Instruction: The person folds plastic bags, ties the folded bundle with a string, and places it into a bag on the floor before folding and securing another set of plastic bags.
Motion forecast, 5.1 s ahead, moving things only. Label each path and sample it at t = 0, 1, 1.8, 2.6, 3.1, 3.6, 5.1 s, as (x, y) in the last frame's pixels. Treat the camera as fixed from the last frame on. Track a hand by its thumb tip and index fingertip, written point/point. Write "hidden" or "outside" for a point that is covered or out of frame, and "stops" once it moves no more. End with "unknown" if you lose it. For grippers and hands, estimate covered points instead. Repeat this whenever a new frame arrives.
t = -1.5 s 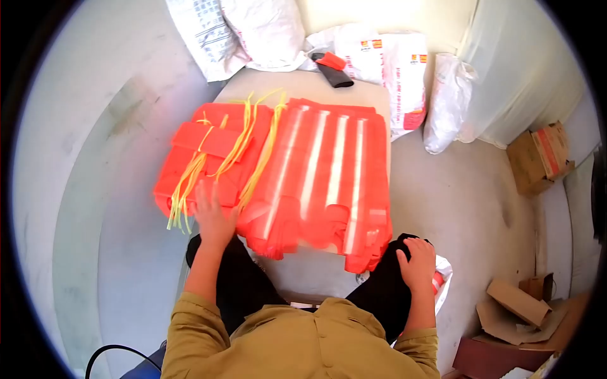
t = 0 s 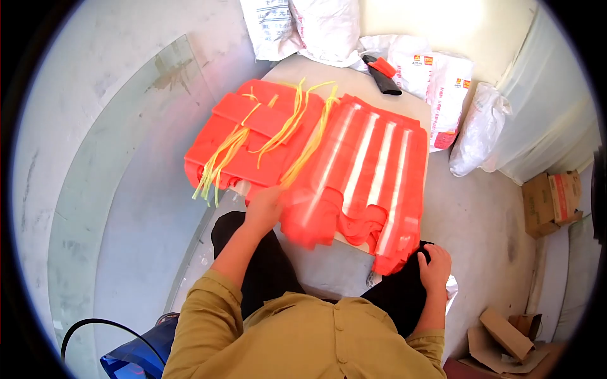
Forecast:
red and white striped plastic bag bundle: (353, 175) (358, 178) (363, 173) (368, 175) (371, 176) (369, 167) (368, 160)
left hand: (285, 201)/(284, 189) (291, 201)/(289, 184) (318, 210)/(322, 184) (350, 209)/(354, 202) (356, 194)/(356, 192) (347, 187)/(350, 178) (321, 181)/(308, 165)
right hand: (422, 255)/(427, 247) (422, 254)/(428, 247) (423, 252)/(428, 245) (425, 251)/(430, 245) (412, 248)/(418, 236) (361, 199)/(362, 189) (367, 188)/(366, 185)

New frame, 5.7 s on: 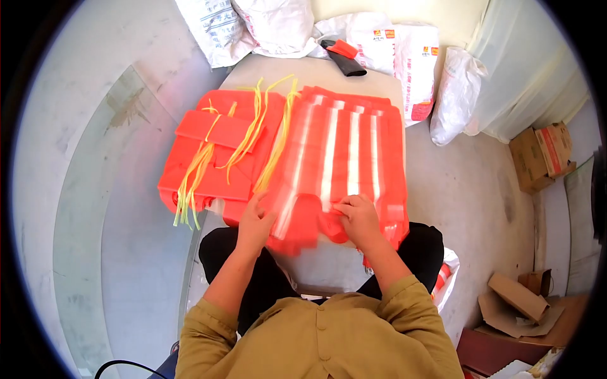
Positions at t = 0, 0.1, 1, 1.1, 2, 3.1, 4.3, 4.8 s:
left hand: (274, 213)/(268, 193) (275, 216)/(271, 200) (327, 191)/(326, 186) (320, 201)/(324, 192) (323, 198)/(327, 196) (322, 220)/(331, 214) (331, 203)/(333, 199) (329, 197)/(327, 190)
right hand: (343, 212)/(336, 206) (343, 220)/(336, 213) (337, 224)/(339, 224) (337, 221)/(341, 225) (387, 191)/(393, 178) (378, 207)/(369, 207) (339, 194)/(334, 185) (343, 213)/(338, 201)

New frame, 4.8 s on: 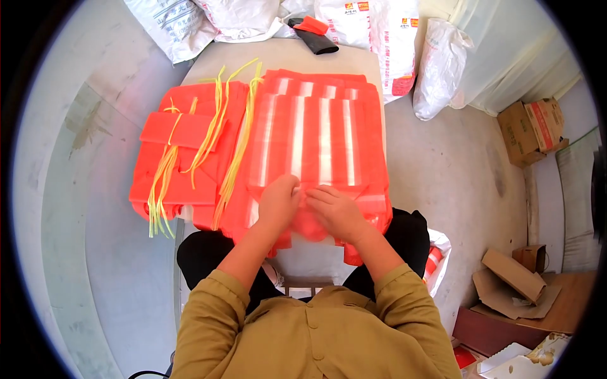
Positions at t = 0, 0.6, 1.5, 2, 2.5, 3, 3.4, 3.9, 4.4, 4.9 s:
red and white striped plastic bag bundle: (309, 155) (308, 156) (309, 174) (312, 174) (311, 175) (309, 178) (306, 182) (308, 179) (311, 177) (307, 197)
left hand: (299, 194)/(296, 186) (284, 199)/(293, 187) (269, 205)/(261, 205) (268, 201)/(260, 205) (270, 221)/(265, 197) (256, 216)/(261, 204) (262, 191)/(260, 191) (263, 180)/(255, 182) (277, 204)/(284, 184) (272, 201)/(275, 182)
right hand: (316, 211)/(309, 198) (323, 201)/(313, 187) (329, 190)/(329, 189) (362, 196)/(363, 182) (351, 213)/(345, 200) (359, 214)/(357, 208) (350, 175)/(354, 175) (335, 204)/(329, 187) (344, 197)/(329, 185) (336, 185)/(336, 174)

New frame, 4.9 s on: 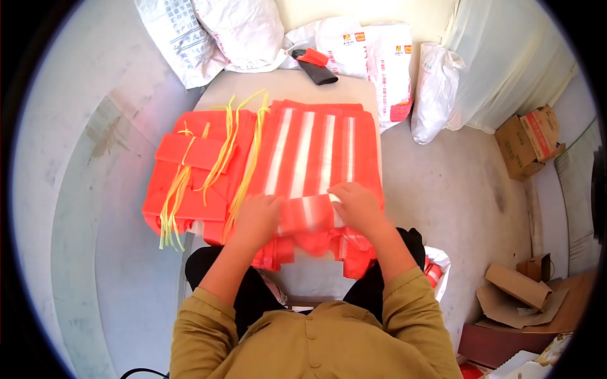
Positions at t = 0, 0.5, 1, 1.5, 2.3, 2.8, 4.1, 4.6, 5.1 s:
red and white striped plastic bag bundle: (308, 213) (314, 209) (321, 211) (309, 226) (311, 228) (311, 230) (310, 227) (314, 219) (338, 219)
yellow string: hidden hidden hidden hidden hidden hidden (272, 205) (290, 221) (295, 219)
left hand: (277, 217)/(280, 201) (292, 225)/(300, 207) (287, 225)/(289, 212) (296, 256)/(299, 242) (306, 267)/(301, 253) (241, 244)/(227, 229) (304, 251)/(304, 241) (298, 246)/(293, 232) (280, 217)/(277, 217)
right hand: (334, 203)/(333, 192) (328, 223)/(314, 207) (367, 206)/(361, 193) (303, 254)/(297, 229) (313, 261)/(334, 232) (312, 263)/(335, 234) (321, 251)/(315, 242) (362, 212)/(360, 205) (384, 212)/(383, 211)

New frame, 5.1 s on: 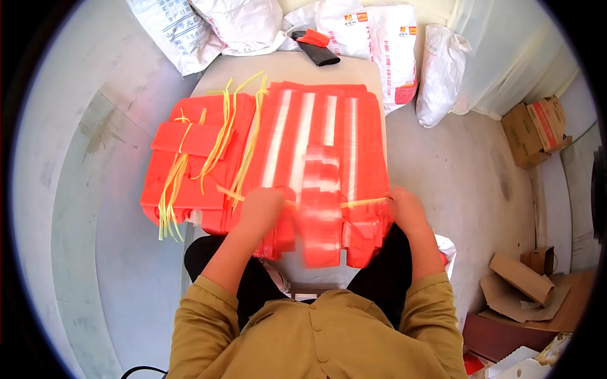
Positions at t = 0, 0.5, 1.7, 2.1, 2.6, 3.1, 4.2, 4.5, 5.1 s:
yellow string: (296, 206) (361, 203) (362, 204) (354, 182) (325, 190) (329, 198) (323, 196) (317, 186) (330, 190)
left hand: (280, 203)/(276, 203) (322, 209)/(328, 204) (300, 187)/(303, 187) (331, 204)/(336, 198) (324, 192)/(327, 192) (325, 199)/(323, 198) (316, 195)/(314, 198) (332, 200)/(332, 190) (328, 195)/(324, 195)
right hand: (390, 198)/(389, 197) (399, 200)/(398, 205) (381, 195)/(378, 201) (360, 183)/(360, 186) (337, 202)/(333, 195) (331, 202)/(335, 202) (333, 192)/(333, 195) (331, 196)/(329, 194) (335, 197)/(333, 195)

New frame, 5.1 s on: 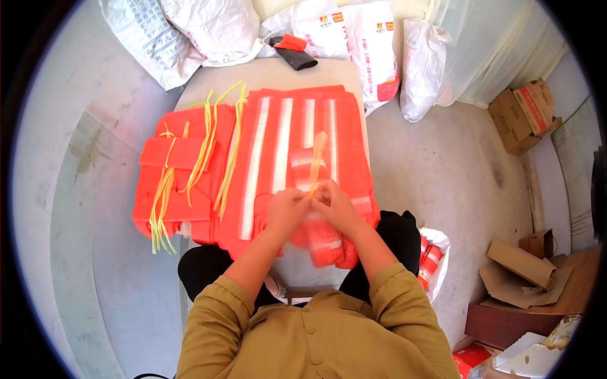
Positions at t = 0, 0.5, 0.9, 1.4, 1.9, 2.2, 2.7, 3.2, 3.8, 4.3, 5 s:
red and white striped plastic bag bundle: (317, 208) (317, 208) (317, 208) (317, 208) (317, 207) (315, 209) (296, 239) (304, 247) (310, 242) (453, 249) (412, 271)
yellow string: (311, 193) (313, 179) (311, 201) (314, 200) (315, 202) (307, 207) (297, 238) (304, 246) (312, 237) (454, 249) (411, 273)
left hand: (310, 198)/(306, 199) (310, 202)/(310, 201) (304, 200)/(304, 200) (306, 199)/(305, 200) (300, 206)/(294, 191) (302, 225)/(299, 210) (288, 242)/(299, 238) (297, 247)/(303, 246) (299, 240)/(299, 227) (365, 269)/(368, 250) (287, 271)/(288, 269)
right hand: (316, 200)/(314, 198) (314, 201)/(308, 192) (312, 203)/(310, 191) (317, 204)/(317, 193) (334, 202)/(336, 190) (321, 205)/(322, 190) (309, 266)/(307, 252) (314, 242)/(313, 243) (319, 281)/(327, 248) (434, 273)/(445, 257) (398, 297)/(407, 287)

